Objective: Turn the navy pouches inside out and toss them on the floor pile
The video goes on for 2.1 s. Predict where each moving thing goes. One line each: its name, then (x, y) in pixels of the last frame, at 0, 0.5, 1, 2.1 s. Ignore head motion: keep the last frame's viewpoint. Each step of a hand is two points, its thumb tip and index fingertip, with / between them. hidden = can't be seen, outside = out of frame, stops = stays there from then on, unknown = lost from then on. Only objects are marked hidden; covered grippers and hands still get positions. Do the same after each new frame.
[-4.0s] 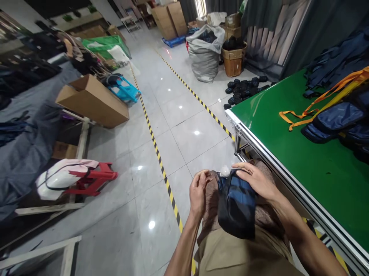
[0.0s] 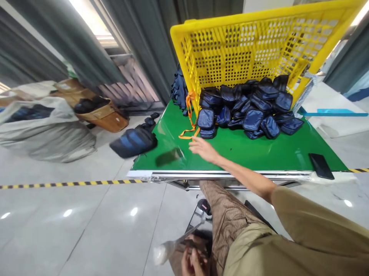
navy pouch: (270, 127) (267, 125) (235, 162) (202, 226)
right hand: (192, 151)/(190, 141) (268, 132)/(272, 128) (249, 169)/(248, 171) (215, 207)/(225, 214)

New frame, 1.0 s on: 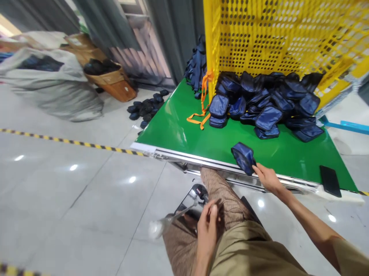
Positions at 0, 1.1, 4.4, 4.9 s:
navy pouch: (243, 157) (200, 212) (165, 235) (166, 235)
left hand: (216, 206)/(216, 202) (208, 211)/(215, 214) (165, 216)/(164, 224) unknown
right hand: (255, 167)/(252, 169) (214, 196)/(222, 204) (164, 206)/(180, 207) unknown

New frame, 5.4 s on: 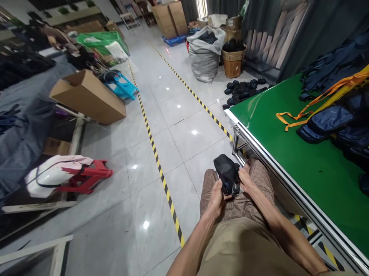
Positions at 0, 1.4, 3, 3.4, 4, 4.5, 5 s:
navy pouch: (227, 173) (250, 213) (256, 198) (279, 72) hidden hidden hidden
navy pouch: hidden outside outside outside (358, 160) (262, 173) (256, 180)
right hand: (231, 158)/(232, 166) (260, 202)/(257, 195) (265, 184)/(262, 184) (308, 130)/(321, 120) (366, 173)/(367, 176) (278, 186)/(271, 185) (266, 181)/(263, 185)

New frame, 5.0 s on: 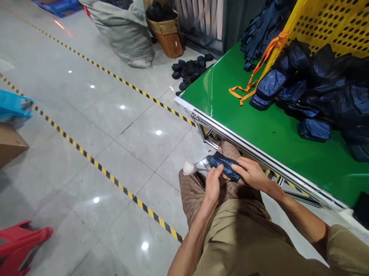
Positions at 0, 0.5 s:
left hand: (222, 162)/(224, 174) (226, 175)/(229, 182)
right hand: (233, 165)/(232, 168) (240, 155)/(246, 166)

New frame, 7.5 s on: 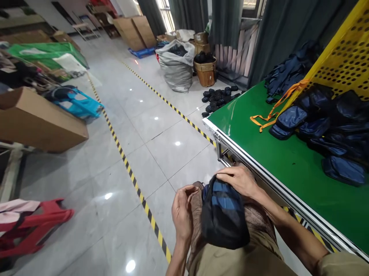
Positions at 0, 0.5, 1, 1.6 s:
navy pouch: (224, 215) (240, 222) (236, 220) (237, 212)
left hand: (189, 188)/(196, 189) (234, 210)/(236, 209) (222, 202)/(221, 212) (222, 200)/(220, 211)
right hand: (217, 173)/(214, 177) (235, 203)/(243, 214) (241, 204)/(236, 206) (248, 187)/(246, 193)

